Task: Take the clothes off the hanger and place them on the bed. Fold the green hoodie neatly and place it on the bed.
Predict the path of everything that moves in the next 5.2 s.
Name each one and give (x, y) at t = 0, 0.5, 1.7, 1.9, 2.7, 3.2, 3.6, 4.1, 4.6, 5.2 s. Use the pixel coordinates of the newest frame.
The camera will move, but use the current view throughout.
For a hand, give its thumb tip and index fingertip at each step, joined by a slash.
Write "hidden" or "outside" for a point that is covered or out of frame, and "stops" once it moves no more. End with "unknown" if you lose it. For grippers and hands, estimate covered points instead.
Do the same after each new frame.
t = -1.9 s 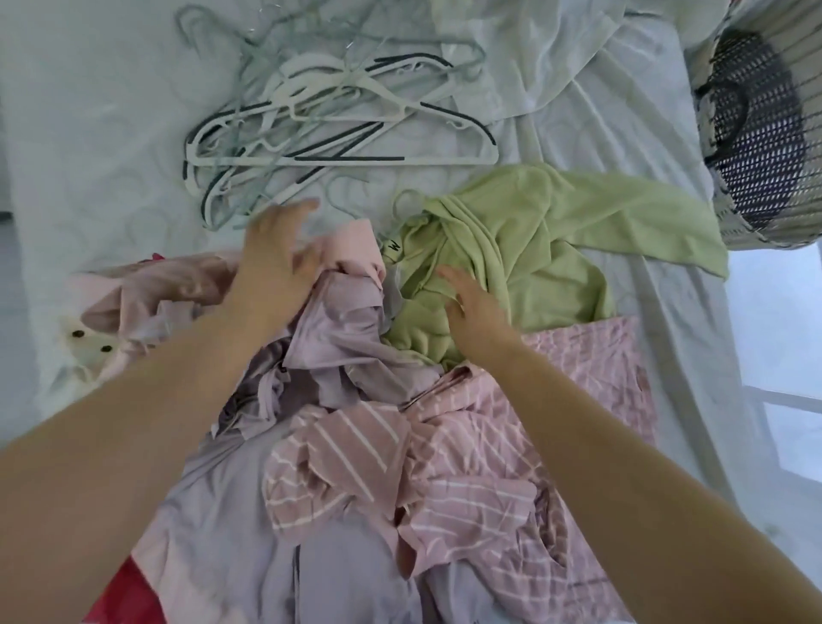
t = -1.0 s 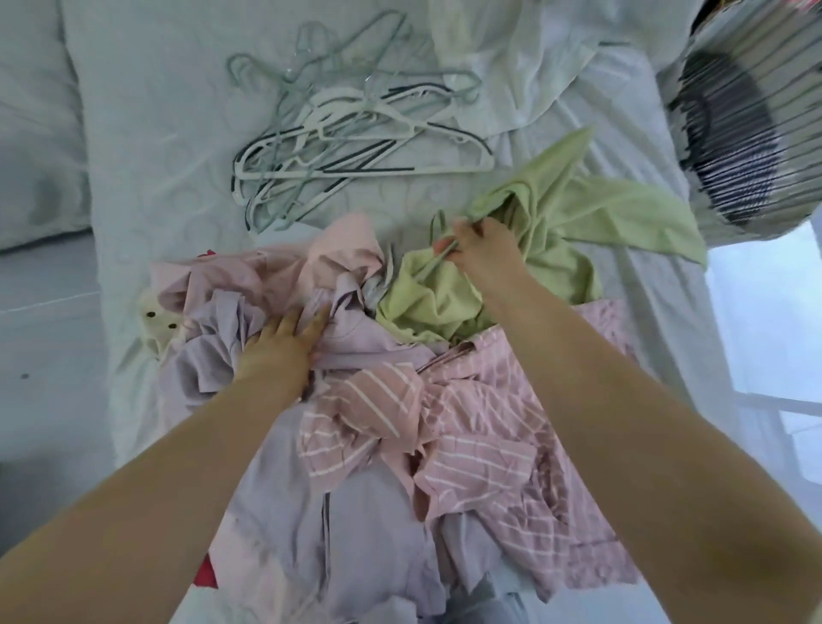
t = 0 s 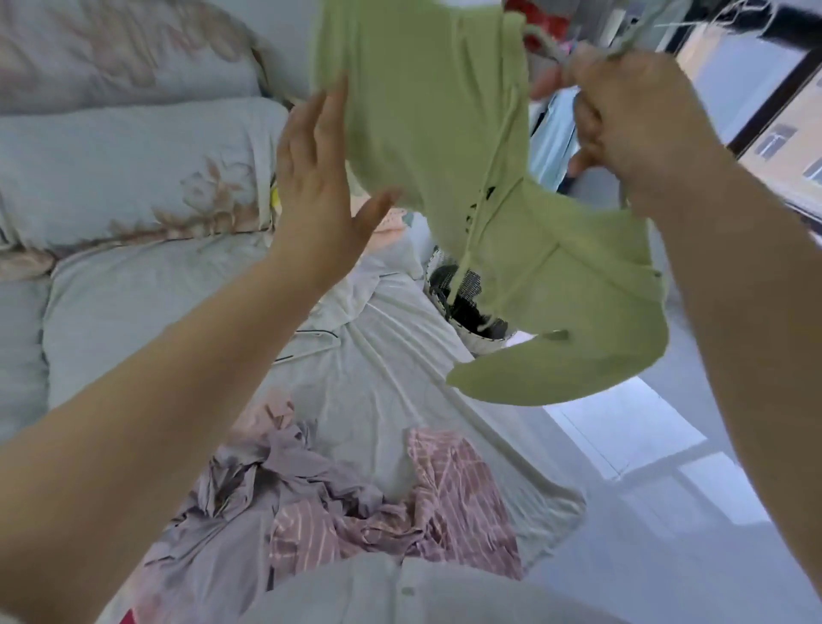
green hoodie: (501, 219) (431, 448) (403, 454) (404, 445) (403, 454) (354, 494) (354, 494) (342, 487) (349, 506) (338, 466)
pale green wire hanger: (584, 71) (460, 291) (492, 370) (515, 376) (456, 325) (363, 372) (324, 378) (215, 344) (223, 337) hidden
left hand: (400, 181)/(329, 88) (439, 296)/(423, 306) (339, 434)/(296, 404) (333, 405)/(331, 385) (321, 418)/(340, 409) (251, 362)/(204, 328) (200, 415)/(210, 425) (163, 384)/(177, 387) (219, 393)/(207, 370) (314, 504)/(307, 516)
right hand: (571, 50)/(533, 95) (437, 284)/(453, 314) (482, 356)/(485, 379) (508, 361)/(523, 391) (494, 314)/(482, 322) (391, 339)/(381, 358) (316, 339)/(321, 339) (364, 480)/(366, 444) (378, 477)/(378, 473) (383, 415)/(381, 427)

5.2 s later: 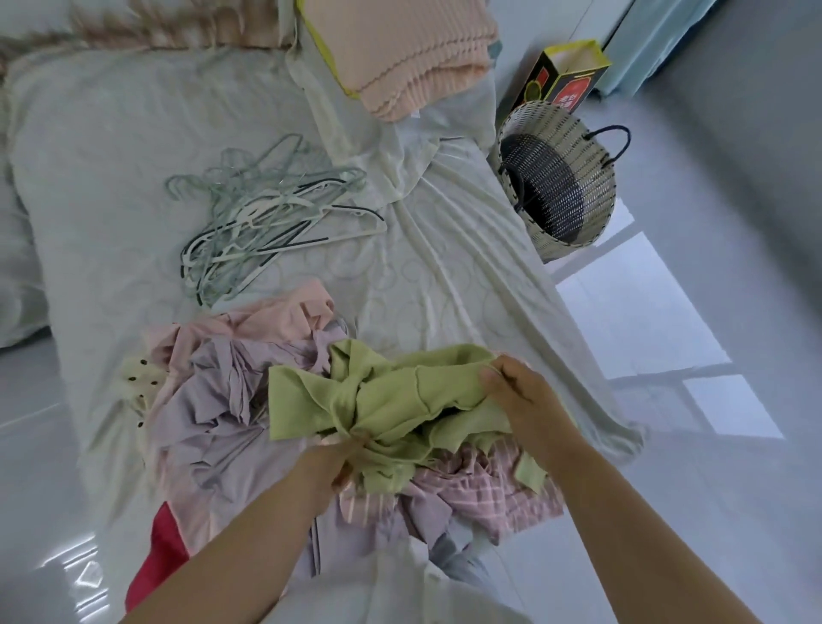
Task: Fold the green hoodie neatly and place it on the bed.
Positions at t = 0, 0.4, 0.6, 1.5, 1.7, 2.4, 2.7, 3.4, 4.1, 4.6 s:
green hoodie: (398, 405) (464, 408) (455, 428) (694, 515) outside (423, 376) (402, 383) (412, 383) (404, 389) (437, 382)
left hand: (367, 442)/(358, 454) (397, 362)/(399, 366) (448, 370)/(465, 364) (466, 495)/(464, 285) unknown
right hand: (479, 370)/(480, 392) (571, 405)/(574, 372) (489, 473)/(548, 404) outside outside (530, 394)/(524, 380) (499, 474)/(512, 469) (548, 456)/(554, 460) (542, 470)/(541, 474) (761, 380)/(748, 341)

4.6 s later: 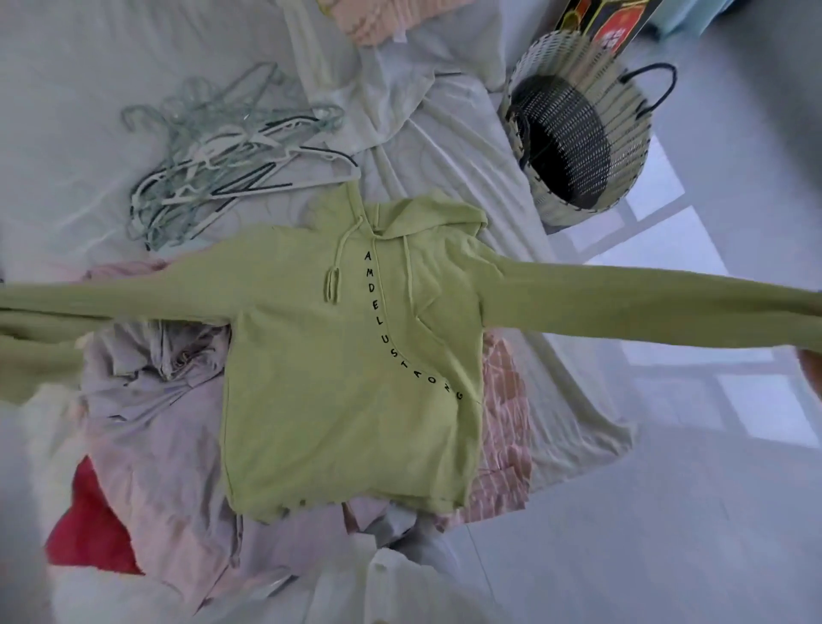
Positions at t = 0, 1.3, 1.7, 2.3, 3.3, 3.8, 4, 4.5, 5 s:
green hoodie: (353, 354) (348, 359) (350, 342) (348, 353) (355, 336) (354, 326) (354, 318) (356, 324) (356, 301)
right hand: (774, 389)/(767, 337) (457, 342)/(463, 335) (459, 342)/(468, 328) (432, 331)/(438, 303) (464, 237)/(491, 230) (427, 186)/(422, 170) (435, 245)/(423, 240) (428, 224)/(436, 230) (448, 142)/(454, 157)

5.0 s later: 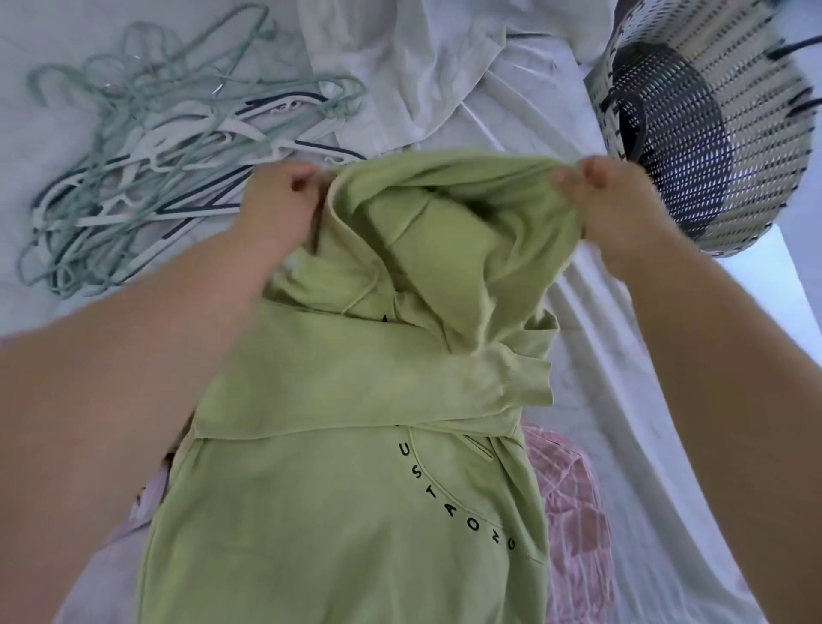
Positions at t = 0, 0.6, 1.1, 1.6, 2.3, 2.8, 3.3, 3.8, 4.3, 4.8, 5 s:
green hoodie: (366, 412) (369, 420) (367, 422) (359, 429) (362, 499) (358, 499) (358, 497) (358, 563) (363, 556) (378, 396) (378, 379)
left hand: (318, 176)/(328, 180) (380, 194)/(377, 164) (386, 236)/(360, 211) (308, 207)/(310, 199) (335, 365)/(325, 309) (325, 392)/(324, 333) (203, 622)/(159, 567) outside (104, 556)/(137, 549) (250, 350)/(213, 282) (241, 365)/(168, 353)
right hand: (547, 162)/(553, 190) (526, 259)/(504, 263) (432, 289)/(475, 225) (534, 95)/(504, 84) (450, 422)/(497, 367) (468, 450)/(492, 395) outside outside outside (511, 387)/(554, 336) (516, 426)/(570, 427)

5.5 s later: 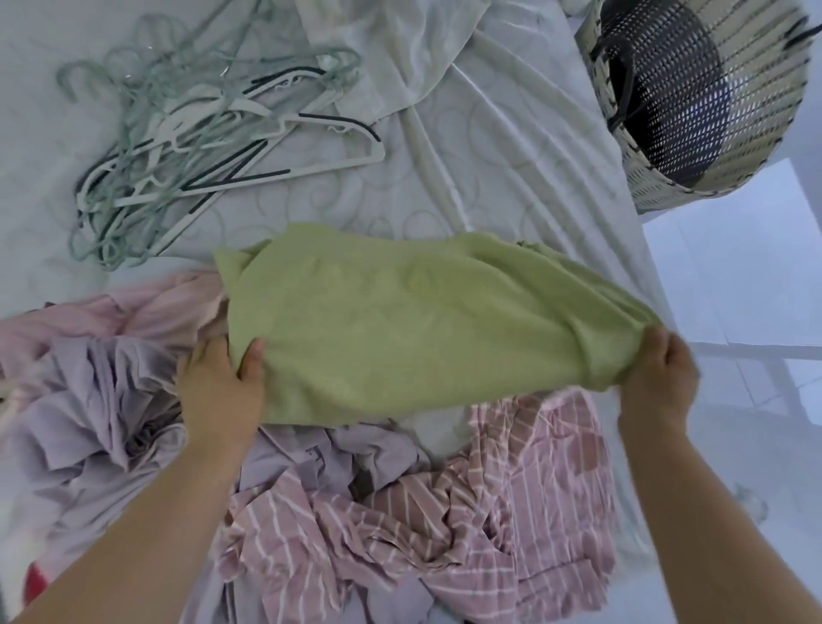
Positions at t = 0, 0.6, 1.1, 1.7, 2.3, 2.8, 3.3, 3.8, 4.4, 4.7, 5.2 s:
green hoodie: (417, 328) (451, 380) (462, 391) (455, 388) (453, 374) (455, 375) (377, 398) (375, 394) (365, 399) (377, 394) (389, 453)
left hand: (260, 335)/(234, 337) (292, 410)/(282, 415) (307, 421)/(276, 398) (492, 390)/(469, 333) (427, 393)/(388, 342) (502, 387)/(485, 334) (305, 423)/(343, 394) (319, 383)/(317, 367) (329, 383)/(296, 381) (351, 390)/(309, 388) (359, 449)/(359, 440)
right hand: (662, 330)/(636, 342) (625, 403)/(620, 421) (637, 404)/(630, 433) (650, 394)/(641, 411) (618, 272)/(612, 291) (613, 393)/(618, 395) (357, 495)/(339, 469) (339, 434)/(385, 366) (337, 445)/(341, 397) (430, 404)/(433, 402) (442, 500)/(437, 462)

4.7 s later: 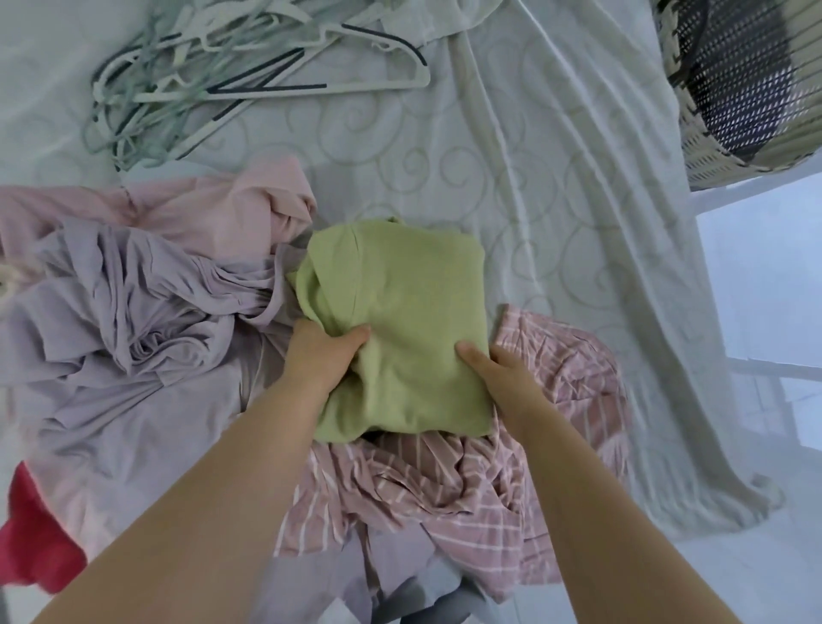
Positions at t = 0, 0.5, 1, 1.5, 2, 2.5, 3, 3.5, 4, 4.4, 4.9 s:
green hoodie: (398, 332) (413, 382) (426, 450) (375, 552) outside outside outside outside outside outside outside
left hand: (373, 322)/(325, 320) (385, 370)/(381, 368) (356, 431)/(359, 412) (253, 532)/(247, 452) outside/(158, 508) unknown
right hand: (455, 347)/(455, 349) (469, 434)/(459, 403) (524, 575)/(505, 431) outside/(494, 478) unknown

